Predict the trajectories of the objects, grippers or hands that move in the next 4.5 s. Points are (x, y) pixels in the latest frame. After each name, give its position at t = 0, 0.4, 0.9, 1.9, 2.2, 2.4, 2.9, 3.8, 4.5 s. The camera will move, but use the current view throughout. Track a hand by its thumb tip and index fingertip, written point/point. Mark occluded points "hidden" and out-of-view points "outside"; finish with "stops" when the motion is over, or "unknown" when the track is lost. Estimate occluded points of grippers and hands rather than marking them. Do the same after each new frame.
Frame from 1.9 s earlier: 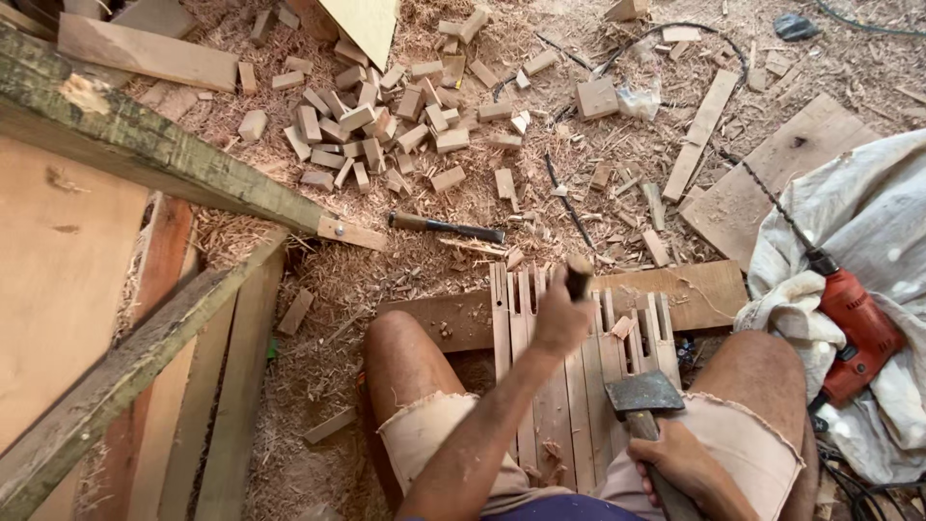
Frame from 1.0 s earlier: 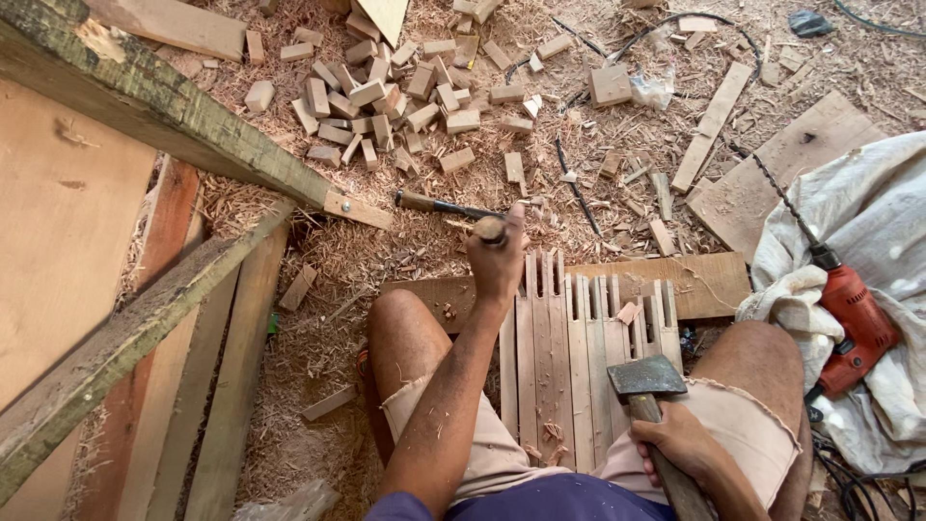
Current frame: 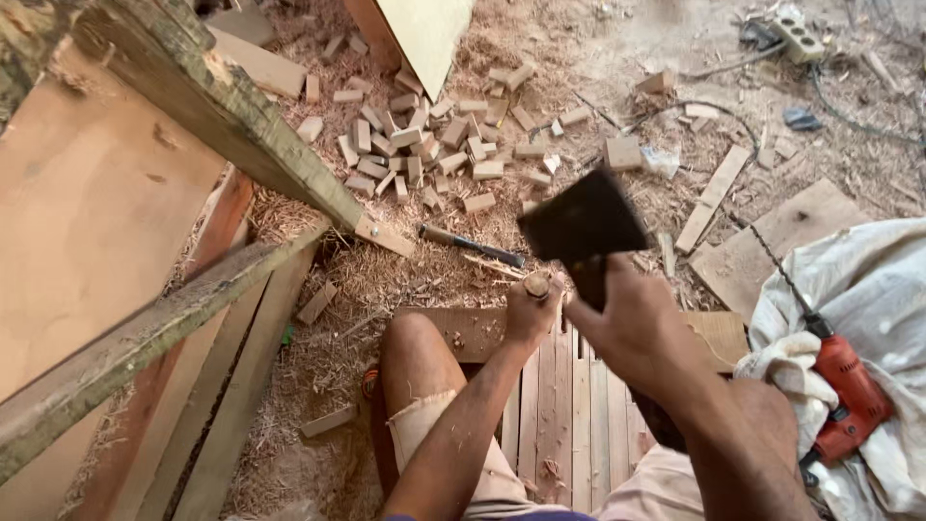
hatchet with dark steel head and wooden handle: (590, 272) (572, 308) (644, 406) (634, 432) (609, 426) (609, 430) (615, 427) (669, 345) (584, 230)
narrow chisel with dark handle: (537, 294) (526, 268) (530, 373) (529, 377) (530, 359) (520, 332) (496, 267) (530, 285) (533, 260)
left hand: (559, 279)/(553, 299) (551, 250)/(554, 263) (561, 375)/(536, 387) (557, 323)/(542, 341) (554, 381)/(539, 383) (514, 291)/(499, 296) (508, 239)/(510, 262) (555, 265)/(549, 284) (556, 245)/(554, 254)
right hand: (581, 306)/(600, 289) (564, 341)/(574, 322) (622, 428)/(635, 448) (615, 459)/(627, 471) (597, 447)/(609, 453) (600, 459)/(609, 468) (602, 455)/(613, 464) (634, 354)/(647, 367) (562, 253)/(587, 239)

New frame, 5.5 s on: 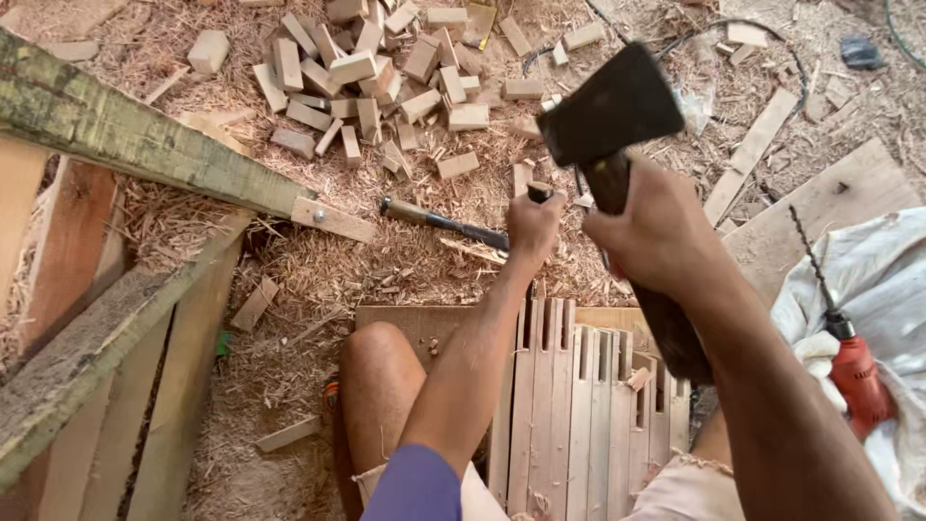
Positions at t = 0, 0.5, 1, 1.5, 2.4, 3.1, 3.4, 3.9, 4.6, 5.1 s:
hatchet with dark steel head and wooden handle: (611, 177) (600, 169) (680, 437) (670, 478) (652, 482) (647, 479) (647, 476) (685, 437) (615, 360) (584, 245)
narrow chisel with dark handle: (534, 232) (533, 248) (532, 269) (506, 276) (531, 265) (533, 270) (531, 278) (531, 303) (534, 322) (539, 258)
left hand: (556, 196)/(555, 208) (557, 206)/(556, 218) (565, 218)/(558, 227) (527, 235)/(526, 255) (567, 243)/(559, 267) (563, 251)/(562, 265) (562, 255)/(556, 274) (562, 279)/(556, 291) (573, 318)/(569, 322) (567, 232)/(567, 246)
right hand: (588, 234)/(603, 211) (583, 222)/(600, 202) (655, 471)/(657, 450) outside/(645, 504) (635, 511)/(639, 484) (659, 508)/(667, 500) (632, 512)/(641, 516) (652, 454)/(669, 459) (590, 385)/(607, 373) (587, 297)/(600, 266)

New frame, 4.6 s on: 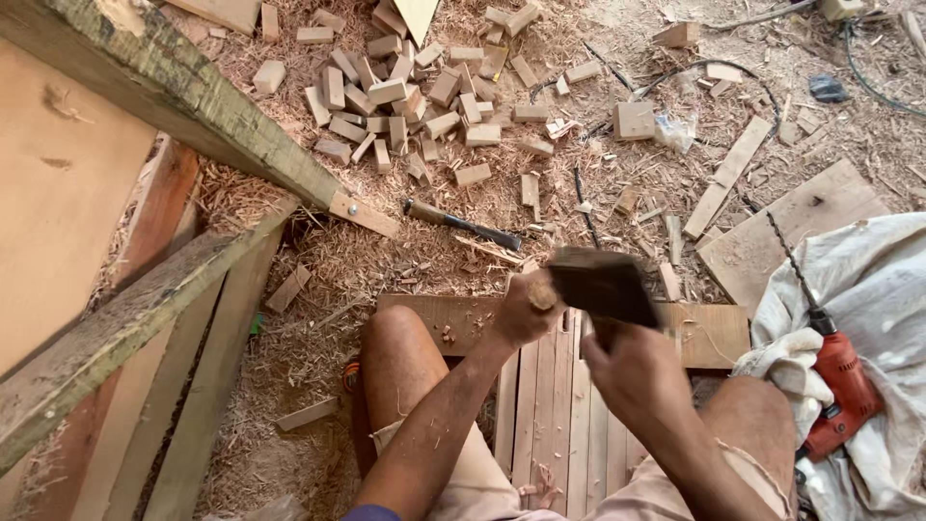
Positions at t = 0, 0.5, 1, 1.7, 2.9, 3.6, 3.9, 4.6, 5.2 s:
hatchet with dark steel head and wooden handle: (608, 321) (579, 221) (581, 171) (585, 191) (639, 281) (656, 168) (594, 219) (628, 259) (637, 464)
narrow chisel with dark handle: (538, 301) (543, 249) (543, 238) (537, 250) (533, 256) (540, 240) (532, 252) (534, 261) (540, 252)
left hand: (572, 296)/(569, 301) (568, 226)/(568, 239) (566, 218)/(562, 229) (557, 220)/(555, 233) (556, 223)/(556, 233) (562, 222)/(558, 239) (555, 207)/(554, 221) (553, 226)/(555, 236) (558, 232)/(562, 245)
right hand: (586, 341)/(601, 335) (582, 262)/(593, 240) (577, 211)/(591, 203) (580, 223)/(588, 221) (627, 316)/(639, 316) (627, 210)/(636, 195) (589, 254)/(605, 256) (622, 295)/(628, 288) (625, 488)/(632, 491)

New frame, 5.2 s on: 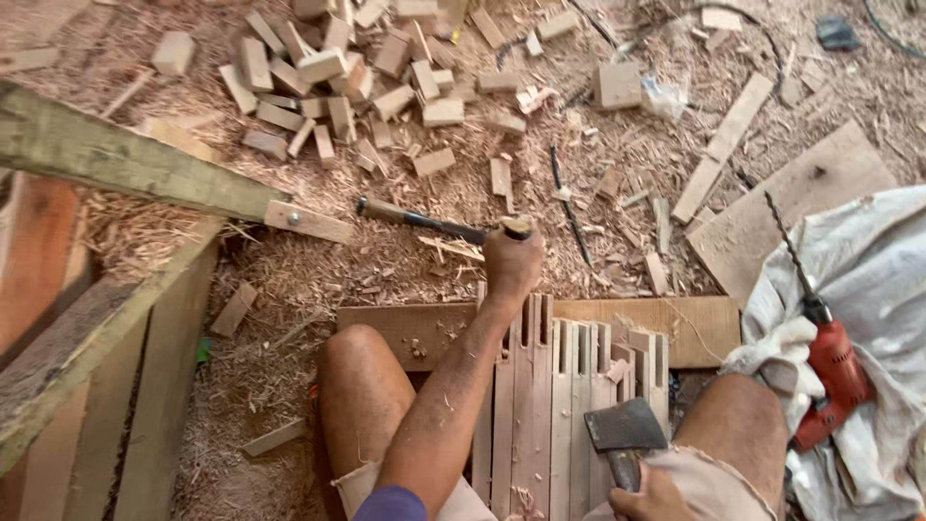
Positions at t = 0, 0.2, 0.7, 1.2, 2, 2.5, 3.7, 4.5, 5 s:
hatchet with dark steel head and wooden handle: (624, 460) (625, 459) (624, 457) (621, 462) (617, 455) (620, 451) (603, 285) (567, 251) (560, 227)
narrow chisel with dark handle: (515, 250) (510, 215) (488, 281) (501, 294) (513, 259) (490, 285) (518, 255) (517, 268) (512, 257)
left hand: (534, 227)/(539, 242) (533, 197)/(535, 211) (514, 250)/(513, 266) (529, 269)/(524, 289) (543, 233)/(541, 245) (514, 259)/(514, 278) (542, 234)/(547, 247) (545, 241)/(550, 240) (532, 210)/(535, 220)
right hand: (611, 485)/(618, 488) (610, 485)/(617, 486) (606, 488)/(614, 482) (604, 494)/(612, 490) (608, 485)/(615, 484) (606, 486)/(614, 483) (595, 328)/(616, 304) (578, 295)/(579, 272) (572, 267)/(575, 245)

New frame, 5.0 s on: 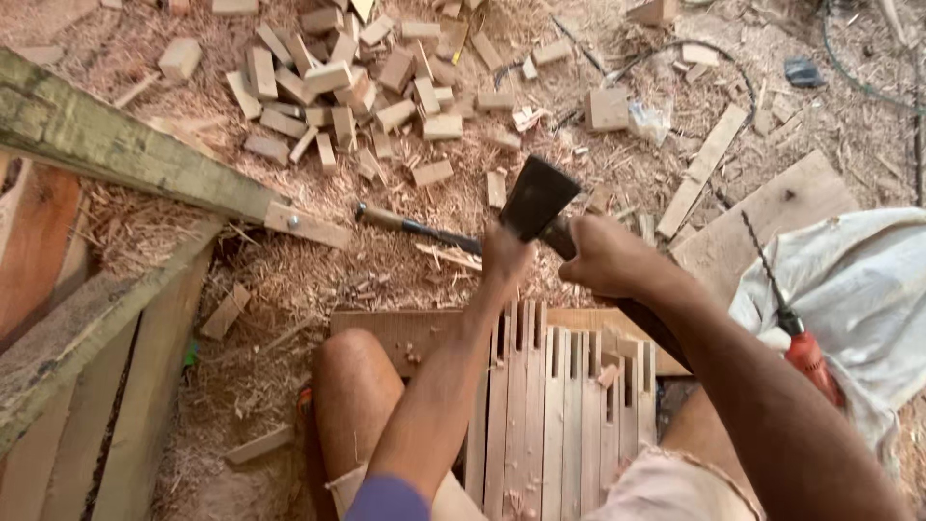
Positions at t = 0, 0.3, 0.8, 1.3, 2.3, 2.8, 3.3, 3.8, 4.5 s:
hatchet with dark steel head and wooden handle: (556, 234) (551, 215) (551, 246) (689, 494) (657, 465) (644, 370) (625, 386) (612, 439) (526, 408)
narrow chisel with dark handle: (505, 265) (509, 251) (506, 272) (499, 273) (474, 348) (502, 330) (500, 345) (503, 286) (501, 349)
left hand: (525, 220)/(527, 231) (531, 228)/(531, 240) (526, 239)/(527, 258) (511, 244)/(513, 255) (487, 306)/(482, 326) (522, 304)/(524, 321) (529, 329)/(522, 342) (530, 264)/(527, 283) (524, 383)/(524, 383)
right hand: (567, 271)/(569, 252) (556, 253)/(560, 237) (555, 287)/(561, 275) (658, 510)/(662, 509) (632, 491)/(647, 509) (599, 398)/(609, 394) (573, 409)/(593, 403) (598, 471)/(608, 455) (541, 441)/(548, 412)

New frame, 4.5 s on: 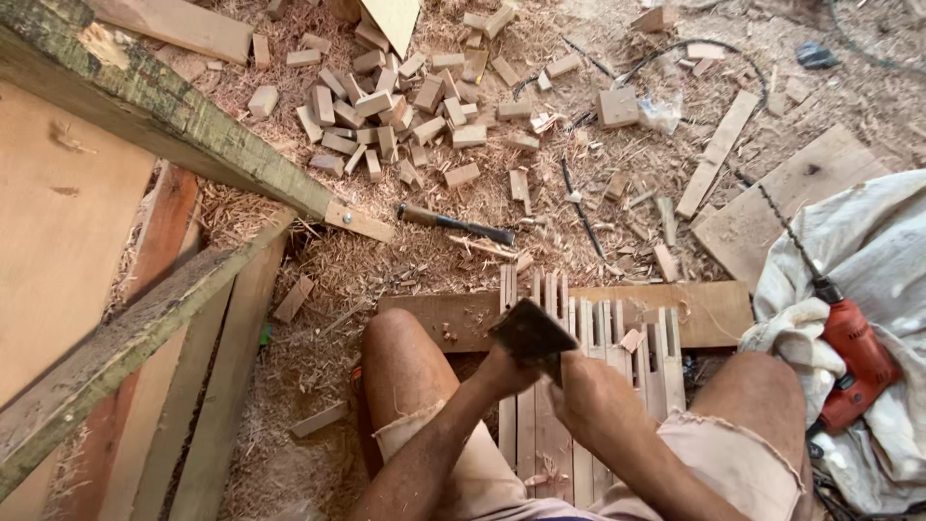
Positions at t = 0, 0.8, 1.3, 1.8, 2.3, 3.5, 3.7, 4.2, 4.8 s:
hatchet with dark steel head and wooden handle: (548, 359) (615, 440) (616, 438) (619, 447) (618, 453) (638, 403) (612, 371) (595, 345) (570, 329)
narrow chisel with dark handle: (528, 319) (530, 387) (394, 192) (406, 270) (410, 281) stops
wide chisel with metal-capped wooden handle: (454, 224) (454, 224) (454, 224) (454, 224) (455, 223) (537, 313) (527, 315) (520, 293) (520, 299)
left hand: (551, 350)/(551, 350) (559, 411)/(546, 415) (481, 252)/(461, 259) (376, 244)/(380, 253) (438, 213)/(421, 219) (554, 297)/(547, 307) (554, 310)/(551, 306) (545, 279)/(538, 286) (549, 295)/(546, 292)
right hand: (564, 387)/(570, 364) (610, 476)/(617, 474) (608, 480)/(617, 481) (603, 468)/(601, 452) (605, 479)/(608, 470) (614, 427)/(626, 425) (590, 389)/(604, 381) (587, 373)/(603, 356) (573, 362)/(583, 344)

